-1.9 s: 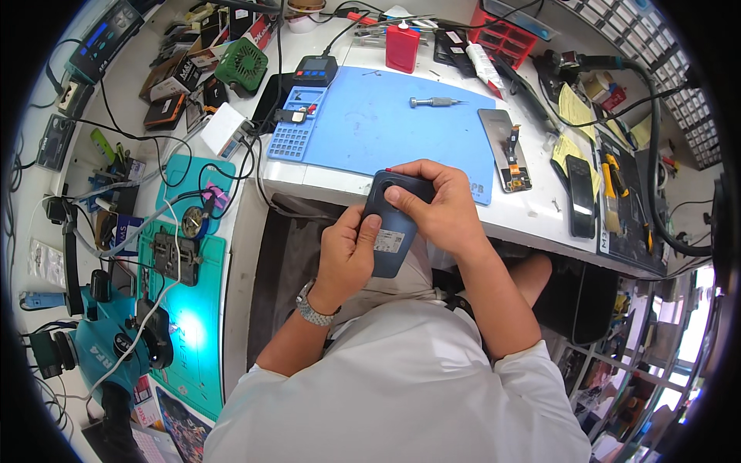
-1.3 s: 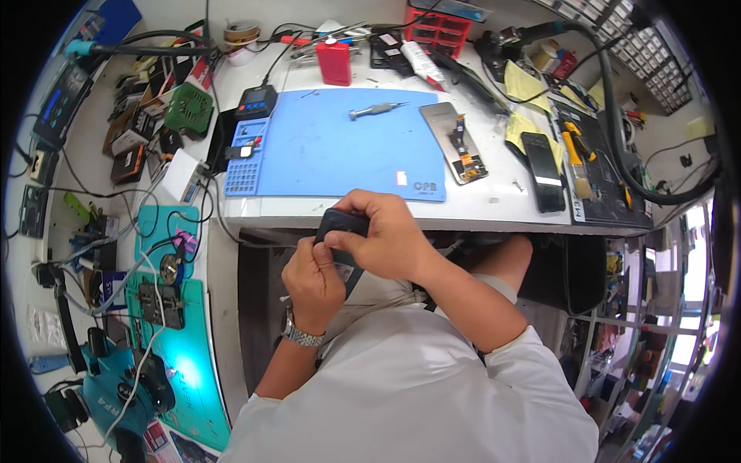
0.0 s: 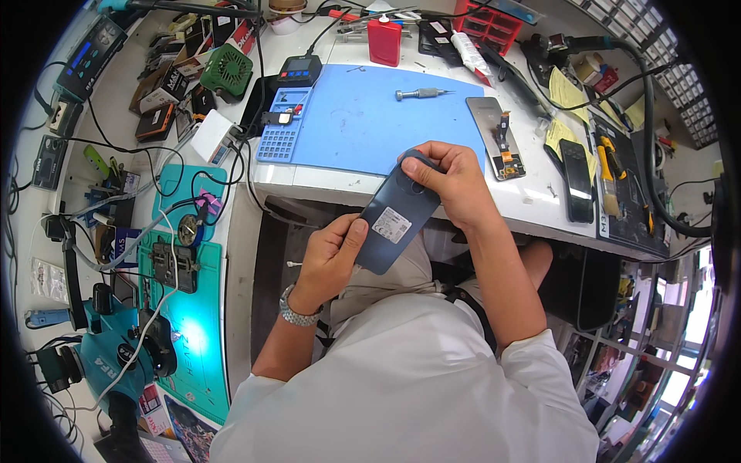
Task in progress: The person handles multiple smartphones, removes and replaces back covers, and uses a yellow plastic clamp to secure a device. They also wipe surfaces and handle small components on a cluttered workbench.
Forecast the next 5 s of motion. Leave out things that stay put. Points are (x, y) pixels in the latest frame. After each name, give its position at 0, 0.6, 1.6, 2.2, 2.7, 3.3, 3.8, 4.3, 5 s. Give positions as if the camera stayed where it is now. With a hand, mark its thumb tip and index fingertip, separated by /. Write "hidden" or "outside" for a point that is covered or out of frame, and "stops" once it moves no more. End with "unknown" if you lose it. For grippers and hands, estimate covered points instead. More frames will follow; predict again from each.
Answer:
dark blue smartphone: (397, 213) (396, 209) (346, 243) (344, 187) (350, 188) (356, 196) (357, 200) (381, 225) (346, 230)
left hand: (363, 224)/(375, 221) (360, 223)/(370, 222) (329, 267)/(354, 237) (356, 208)/(346, 178) (358, 210)/(350, 180) (365, 217)/(356, 185) (369, 221)/(360, 191) (352, 204)/(364, 198) (304, 209)/(322, 214)
right hand: (402, 163)/(401, 165) (399, 180)/(398, 164) (379, 212)/(367, 161) (376, 217)/(378, 178) (381, 216)/(382, 179) (387, 218)/(386, 186) (388, 219)/(388, 190) (385, 219)/(392, 193) (358, 253)/(369, 235)

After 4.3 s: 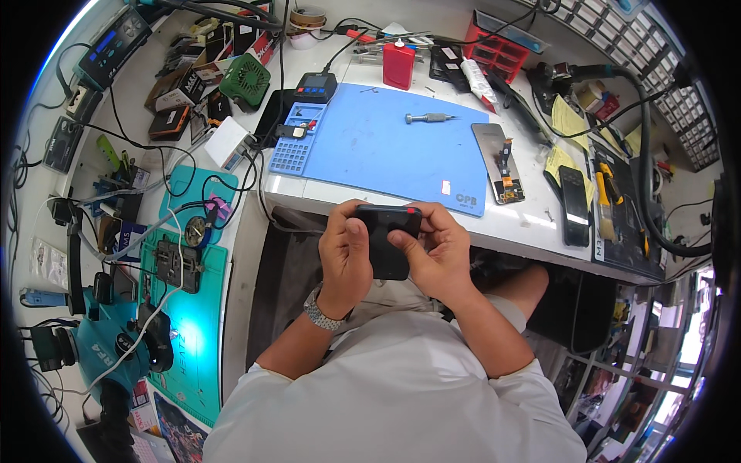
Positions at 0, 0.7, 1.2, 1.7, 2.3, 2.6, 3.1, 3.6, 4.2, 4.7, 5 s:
dark blue smartphone: (386, 241) (351, 244) (361, 227) (354, 219) (311, 206) (314, 208) (318, 215) (320, 218) (316, 218) (341, 194) (357, 179)
left hand: (360, 219)/(371, 214) (313, 220)/(330, 227) (339, 231)/(345, 215) (333, 211)/(355, 196) (279, 194)/(300, 174) (283, 197)/(304, 177) (320, 208)/(322, 188) (333, 219)/(329, 196) (328, 221)/(328, 202) (316, 193)/(322, 181) (313, 192)/(309, 174)
right hand: (389, 236)/(397, 211) (361, 266)/(373, 249) (370, 247)/(381, 232) (372, 232)/(379, 199) (358, 234)/(360, 221) (365, 222)/(367, 230) (361, 240)/(375, 245) (355, 238)/(382, 253) (357, 236)/(368, 243) (323, 230)/(323, 196) (335, 222)/(347, 200)

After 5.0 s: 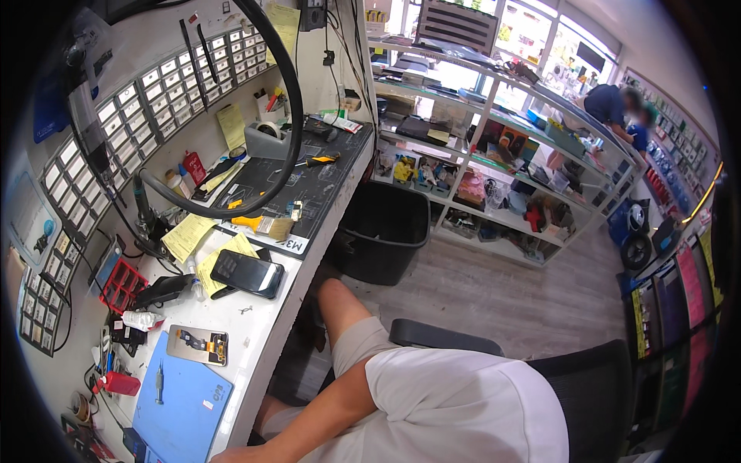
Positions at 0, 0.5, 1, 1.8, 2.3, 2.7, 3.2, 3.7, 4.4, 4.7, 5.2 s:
dark blue smartphone: outside (177, 444) (206, 459) (235, 456) (239, 453) (226, 443) (228, 452) (227, 450) (227, 449) outside outside
left hand: outside outside outside/(204, 451) outside/(241, 457) (242, 461)/(244, 456) outside/(231, 459) outside/(231, 462) outside/(232, 462) outside outside outside
right hand: outside (202, 454)/(198, 442) outside/(199, 454) (204, 449)/(193, 439) (198, 434)/(199, 431) (185, 404)/(188, 403) (191, 419)/(193, 414) (213, 443)/(192, 413) (215, 448)/(191, 419) outside outside

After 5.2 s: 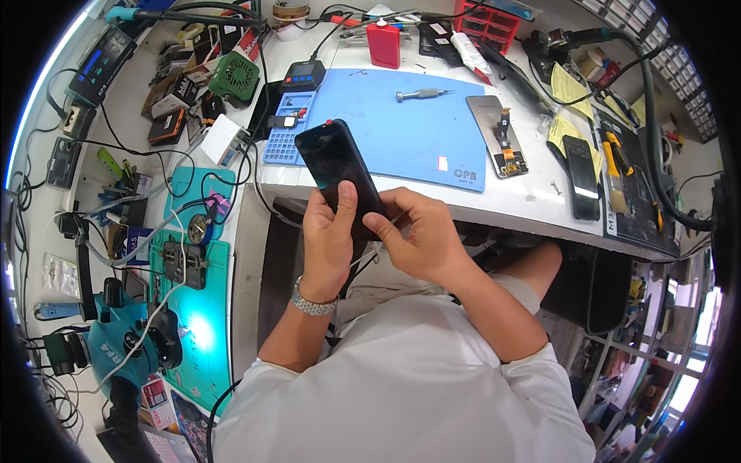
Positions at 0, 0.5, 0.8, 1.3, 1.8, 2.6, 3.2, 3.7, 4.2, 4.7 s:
dark blue smartphone: (342, 181) (338, 183) (340, 176) (340, 185) (337, 187) (325, 203) (436, 204) (422, 194) (408, 203) (412, 205)
left hand: (345, 185)/(355, 183) (329, 182)/(339, 171) (318, 179)/(328, 162) (296, 181)/(342, 155) (321, 195)/(335, 167) (331, 201)/(345, 201) (398, 226)/(402, 207) (379, 219)/(376, 203) (365, 223)/(360, 210) (373, 236)/(360, 212)
right hand: (368, 222)/(373, 203) (371, 216)/(368, 205) (364, 233)/(363, 204) (365, 219)/(369, 193) (368, 215)/(372, 222) (375, 212)/(381, 214) (459, 176)/(470, 164) (459, 166)/(462, 152) (445, 196)/(444, 181) (450, 198)/(457, 188)

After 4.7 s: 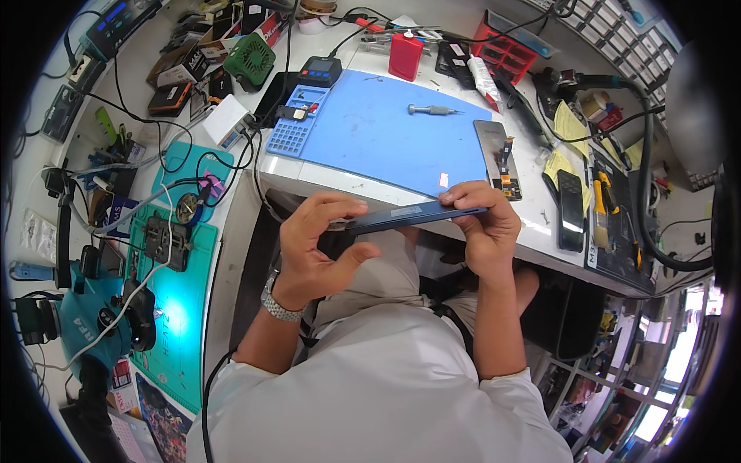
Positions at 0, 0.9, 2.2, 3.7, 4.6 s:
dark blue smartphone: (415, 215) (340, 183) (327, 198) (443, 214) (495, 272)
black trash bin: (567, 313) (567, 313) (567, 313) (567, 313) (559, 295)
left hand: (375, 241)/(364, 215) (362, 198)/(355, 177) (358, 205)/(339, 180) (449, 226)/(437, 207) (505, 284)/(480, 271)
right hand: (450, 213)/(458, 205) (394, 219)/(400, 194) (369, 208)/(384, 217) (537, 276)/(536, 270) (569, 322)/(561, 325)

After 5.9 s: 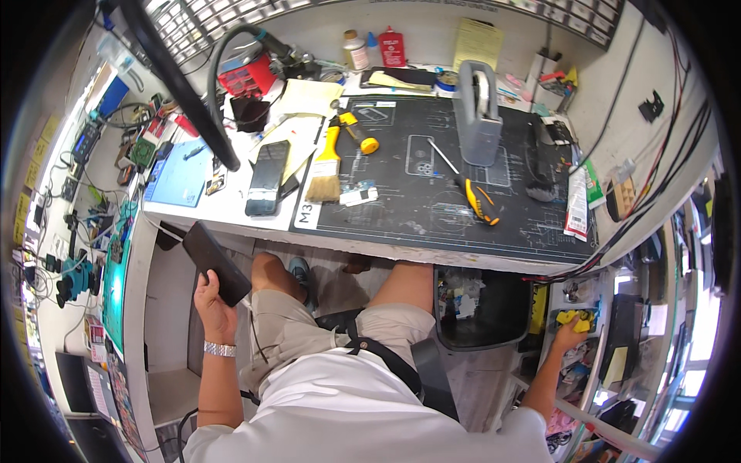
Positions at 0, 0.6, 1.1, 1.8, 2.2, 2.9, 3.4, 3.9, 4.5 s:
dark blue smartphone: (217, 264) (257, 276) (212, 278) (204, 282) (194, 284) (223, 266) (228, 264) (224, 286) (194, 312)
yellow plastic clamp: (578, 323) (307, 292) (209, 301) (245, 288) (240, 287) (240, 284) (245, 283) (245, 294) (219, 303)
yellow plastic clamp: (568, 318) (292, 306) (204, 295) (193, 306) (183, 309) (184, 299) (196, 299) (222, 316) (198, 321)
left hand: (215, 272)/(215, 261) (259, 298)/(268, 285) (199, 302)/(229, 286) (182, 305)/(213, 298) (172, 310)/(202, 299) (182, 295)/(194, 278) (193, 298)/(189, 284) (219, 316)/(201, 292) (212, 317)/(200, 306)
right hand: (579, 318)/(584, 323) (285, 303)/(298, 271) (210, 299)/(206, 283) (248, 288)/(248, 280) (243, 288)/(242, 281) (229, 291)/(233, 267) (234, 289)/(240, 265) (236, 305)/(235, 282) (224, 319)/(206, 278)

